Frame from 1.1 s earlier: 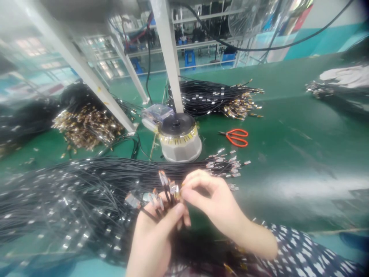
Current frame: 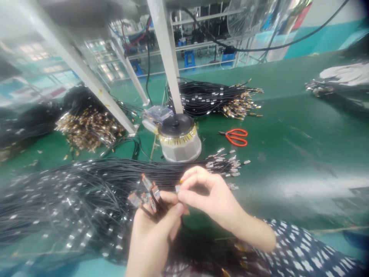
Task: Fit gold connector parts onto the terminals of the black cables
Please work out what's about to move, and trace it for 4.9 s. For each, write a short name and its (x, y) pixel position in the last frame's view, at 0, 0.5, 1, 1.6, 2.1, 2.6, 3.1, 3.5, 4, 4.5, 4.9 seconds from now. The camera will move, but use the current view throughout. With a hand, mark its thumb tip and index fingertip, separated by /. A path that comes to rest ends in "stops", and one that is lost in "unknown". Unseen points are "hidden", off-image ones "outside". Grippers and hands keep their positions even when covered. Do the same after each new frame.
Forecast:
bunch of black cables with silver plugs: (156, 202) (159, 199) (166, 198) (174, 194) (111, 222) (160, 202) (161, 210) (159, 212) (157, 212) (159, 212) (155, 206)
small gold tape strip: (180, 182) (179, 185) (181, 170) (181, 166) (203, 159) (203, 174) (202, 192) (188, 188) (184, 190) (183, 189) (178, 190)
left hand: (185, 200)/(183, 205) (185, 203)/(182, 207) (191, 212)/(195, 208) (195, 195)/(198, 201) (141, 204)/(150, 203) (187, 196)/(185, 194) (190, 203)/(187, 182) (189, 204)/(182, 183) (189, 204)/(180, 181) (190, 203)/(180, 182) (183, 200)/(178, 204)
right hand: (178, 197)/(182, 196) (180, 204)/(182, 202) (190, 186)/(185, 193) (184, 183)/(182, 180) (206, 169)/(207, 177) (208, 220)/(205, 208) (202, 194)/(212, 184) (187, 192)/(201, 184) (185, 190)/(199, 184) (183, 191)/(197, 184) (187, 183)/(193, 179)

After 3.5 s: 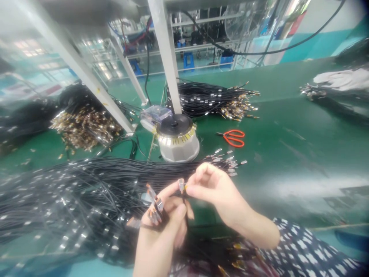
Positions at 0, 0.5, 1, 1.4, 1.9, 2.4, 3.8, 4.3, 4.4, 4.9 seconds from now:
bunch of black cables with silver plugs: (156, 211) (154, 211) (157, 211) (152, 205) (149, 206) (151, 203) (155, 188) (161, 194) stops
small gold tape strip: (186, 187) (182, 189) (180, 189) (176, 190) (174, 190) (178, 190) hidden hidden hidden hidden
left hand: (186, 203)/(180, 182) (186, 204)/(178, 180) (188, 202)/(178, 181) (181, 199)/(175, 203) (180, 199)/(175, 204) (181, 197)/(179, 203) (174, 186)/(175, 189) (192, 193)/(186, 196) stops
right hand: (185, 191)/(199, 183) (182, 189)/(197, 183) (180, 190)/(195, 183) (185, 182)/(191, 178) (181, 188)/(183, 193) (177, 187)/(183, 192) (187, 187)/(200, 188) (196, 135)/(197, 138) (197, 124)/(197, 127) (194, 121)/(195, 124)

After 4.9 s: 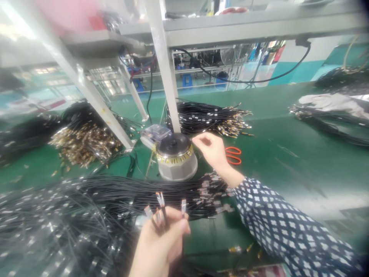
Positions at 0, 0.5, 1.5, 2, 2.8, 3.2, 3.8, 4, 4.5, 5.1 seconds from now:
bunch of black cables with silver plugs: (159, 216) (156, 219) (158, 226) (159, 226) (158, 223) (158, 224) (165, 226) (159, 223) (179, 232) (176, 232)
small gold tape strip: hidden (189, 146) (181, 210) (181, 212) (177, 214) (177, 215) (180, 215) (181, 215) hidden hidden
left hand: (190, 216)/(184, 221) (186, 215)/(181, 221) (185, 219)/(178, 207) (184, 215)/(179, 208) (184, 219)/(176, 226) (182, 220)/(176, 225) (187, 220)/(183, 224) (187, 222)/(185, 229) (199, 245)/(203, 237) (194, 223)/(193, 223)
right hand: (193, 141)/(194, 143) (192, 151)/(192, 148) (183, 213)/(188, 217) (182, 212)/(187, 218) (189, 200)/(180, 213) (182, 211)/(186, 219) (181, 212)/(187, 221) (180, 217)/(187, 221) (192, 211)/(187, 217) (190, 209)/(195, 222)

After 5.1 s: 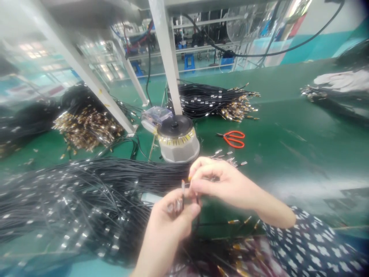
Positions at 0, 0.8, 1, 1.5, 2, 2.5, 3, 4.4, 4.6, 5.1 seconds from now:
bunch of black cables with silver plugs: (178, 205) (174, 202) (172, 201) (173, 201) (171, 200) (168, 198) (175, 201) (174, 200) (169, 199) (174, 199)
small gold tape strip: (190, 178) (188, 185) (187, 184) (191, 185) (195, 186) (200, 186) (192, 190) (189, 187) stops
left hand: (195, 198)/(194, 199) (196, 197)/(195, 203) (194, 198)/(194, 203) (194, 195)/(191, 205) (189, 192)/(187, 202) (190, 190)/(187, 200) (197, 193)/(192, 203) (196, 193)/(187, 197) (192, 193)/(187, 198) (196, 194)/(189, 196)
right hand: (191, 185)/(195, 197) (193, 191)/(196, 197) (192, 186)/(197, 194) (193, 186)/(195, 193) (195, 186)/(195, 192) (202, 186)/(208, 181) (194, 190)/(204, 179) (194, 186)/(204, 179) (191, 186)/(205, 175) (191, 186)/(209, 177)

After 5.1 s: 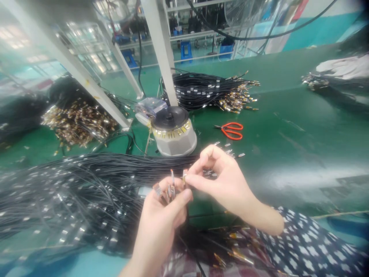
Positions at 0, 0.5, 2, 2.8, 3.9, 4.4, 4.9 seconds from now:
bunch of black cables with silver plugs: (170, 192) (172, 199) (159, 187) (164, 187) (167, 192) (167, 194) (165, 191)
small gold tape strip: hidden hidden hidden (186, 126) hidden (189, 184) (187, 184)
left hand: (191, 187)/(184, 189) (194, 214)/(192, 222) (183, 180)/(182, 191) (189, 181)/(186, 194) (189, 185)/(185, 177) (191, 187)/(187, 179) (184, 179)/(187, 179)
right hand: (187, 179)/(205, 170) (188, 205)/(193, 176) (210, 232)/(211, 227) (187, 122)/(190, 126) (191, 182)/(197, 186) (189, 183)/(196, 187) (189, 181)/(196, 189)

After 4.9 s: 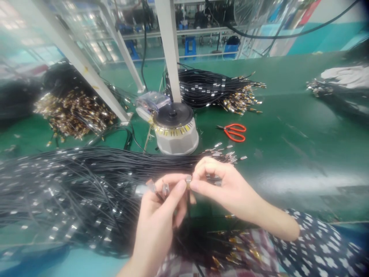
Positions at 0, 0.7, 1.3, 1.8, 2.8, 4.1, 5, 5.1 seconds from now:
bunch of black cables with silver plugs: (165, 192) (167, 192) (168, 191) (174, 196) (161, 191) (159, 195) (154, 189) (156, 189)
small gold tape strip: hidden hidden hidden hidden (188, 172) (189, 185) (181, 187) (182, 186)
left hand: (186, 180)/(188, 180) (190, 188)/(182, 194) (191, 187)/(188, 193) (198, 203)/(190, 210) (189, 192)/(184, 192) (189, 193)/(186, 178) (179, 182)/(179, 183) (180, 183)/(180, 184)
right hand: (191, 183)/(199, 192) (190, 184)/(194, 189) (189, 181)/(195, 188) (196, 200)/(197, 199) (190, 173)/(188, 172) (187, 188)/(200, 171) (189, 171)/(187, 171) (185, 178)/(184, 180)

